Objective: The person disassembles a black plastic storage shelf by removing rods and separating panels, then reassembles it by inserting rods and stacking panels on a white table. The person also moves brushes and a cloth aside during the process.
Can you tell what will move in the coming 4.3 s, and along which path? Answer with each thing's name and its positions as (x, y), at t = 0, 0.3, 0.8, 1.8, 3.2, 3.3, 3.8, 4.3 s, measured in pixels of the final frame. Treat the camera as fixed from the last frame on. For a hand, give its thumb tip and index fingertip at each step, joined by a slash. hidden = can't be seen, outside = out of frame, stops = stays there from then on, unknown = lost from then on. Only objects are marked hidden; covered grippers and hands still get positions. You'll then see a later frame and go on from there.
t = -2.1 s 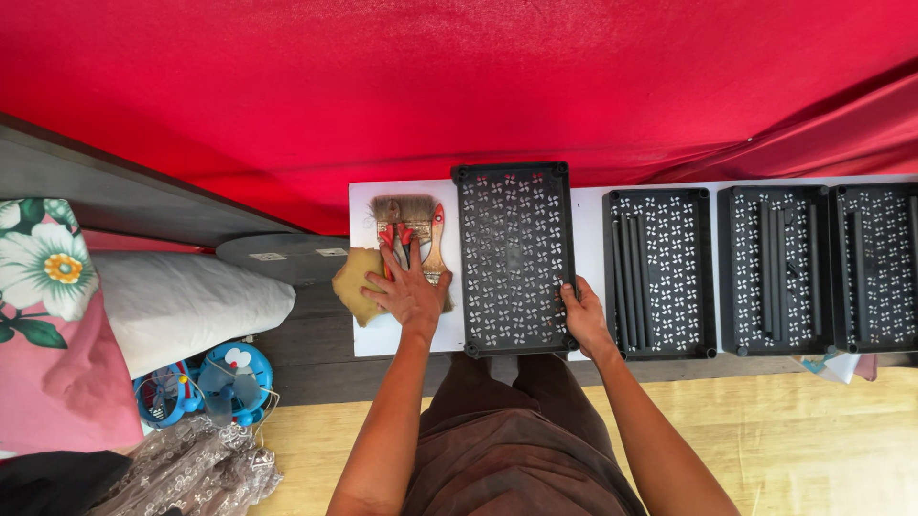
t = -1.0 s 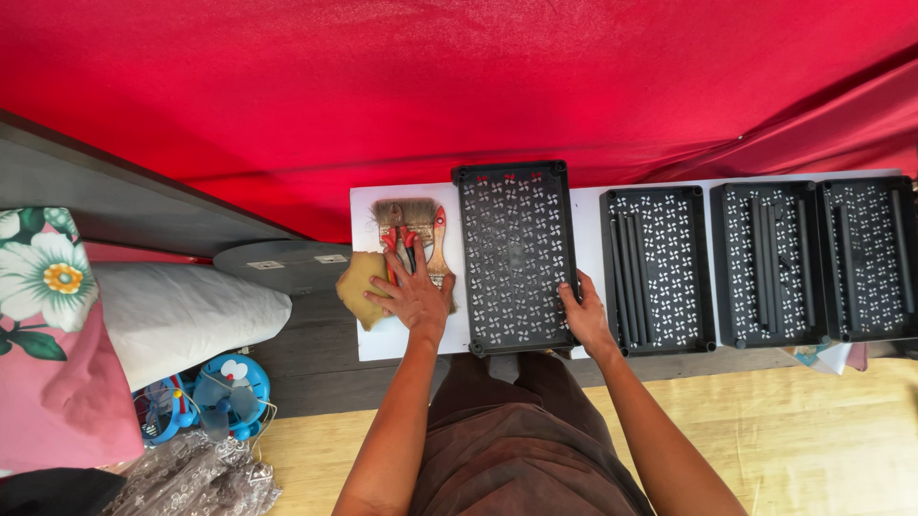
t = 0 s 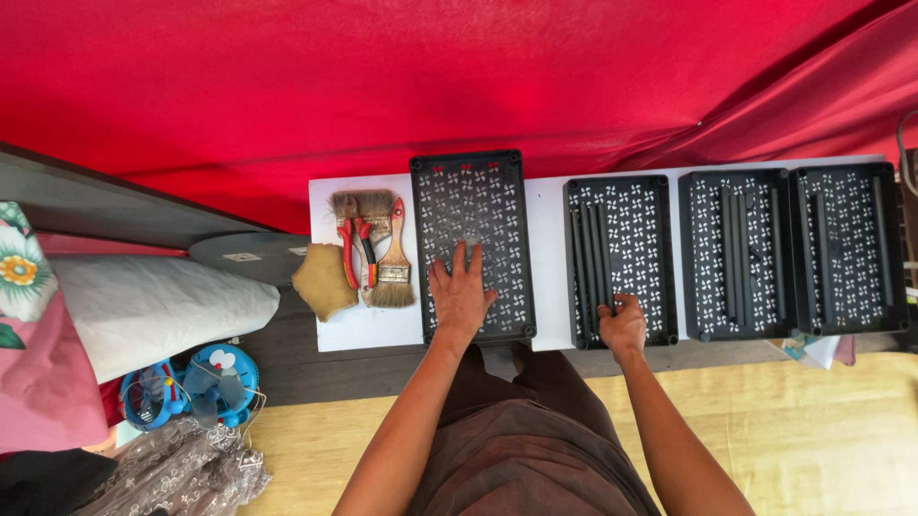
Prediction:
black plastic rod: (605, 264) (606, 262) (603, 263) (466, 232) (416, 250) stops
black plastic rod: (591, 268) (591, 268) (591, 268) (591, 268) (588, 262) (605, 254) (497, 240) (511, 241)
left hand: (494, 297)/(477, 246) (487, 306)/(471, 249) (489, 310)/(473, 253) (422, 271)/(410, 249) (440, 299)/(421, 257) (437, 297)/(421, 257) stops
right hand: (602, 309)/(620, 299) (604, 309)/(617, 301) (608, 310)/(616, 303) (490, 290)/(494, 278) (599, 313)/(606, 306) (600, 308)/(609, 301) (502, 297)/(514, 289) (496, 299)/(513, 265)

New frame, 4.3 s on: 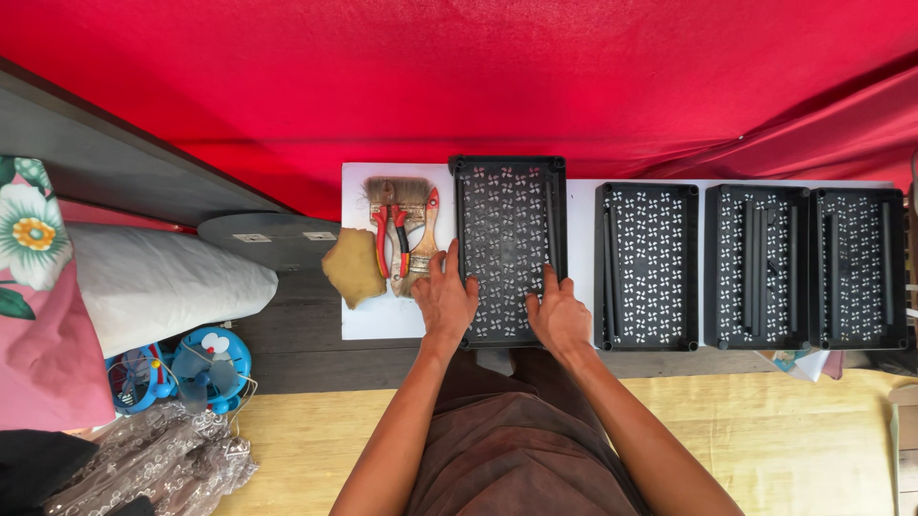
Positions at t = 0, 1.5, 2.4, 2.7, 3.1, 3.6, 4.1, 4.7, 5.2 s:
black perforated shelf tray: (647, 265) (647, 265) (647, 265) (647, 265) (647, 265) (647, 265) (647, 265) (623, 261) (624, 260)
black plastic rod: (608, 274) (466, 245) stops
black plastic rod: (601, 275) (601, 275) (601, 275) (606, 264) (553, 248) (525, 234) (552, 241) stops
left hand: (470, 280)/(452, 241) (462, 275)/(450, 257) (491, 278)/(479, 257) (493, 280)/(483, 262) (464, 277)/(451, 260) (468, 272)/(458, 257) (506, 272)/(499, 258) (572, 287)/(562, 280) (578, 308)/(568, 301)
right hand: (531, 294)/(550, 261) (552, 303)/(559, 278) (611, 296)/(624, 286) (598, 307)/(609, 296) (552, 291)/(558, 278) (515, 288)/(526, 262) (603, 290)/(616, 282) (663, 297)/(677, 283) (674, 283)/(679, 263)

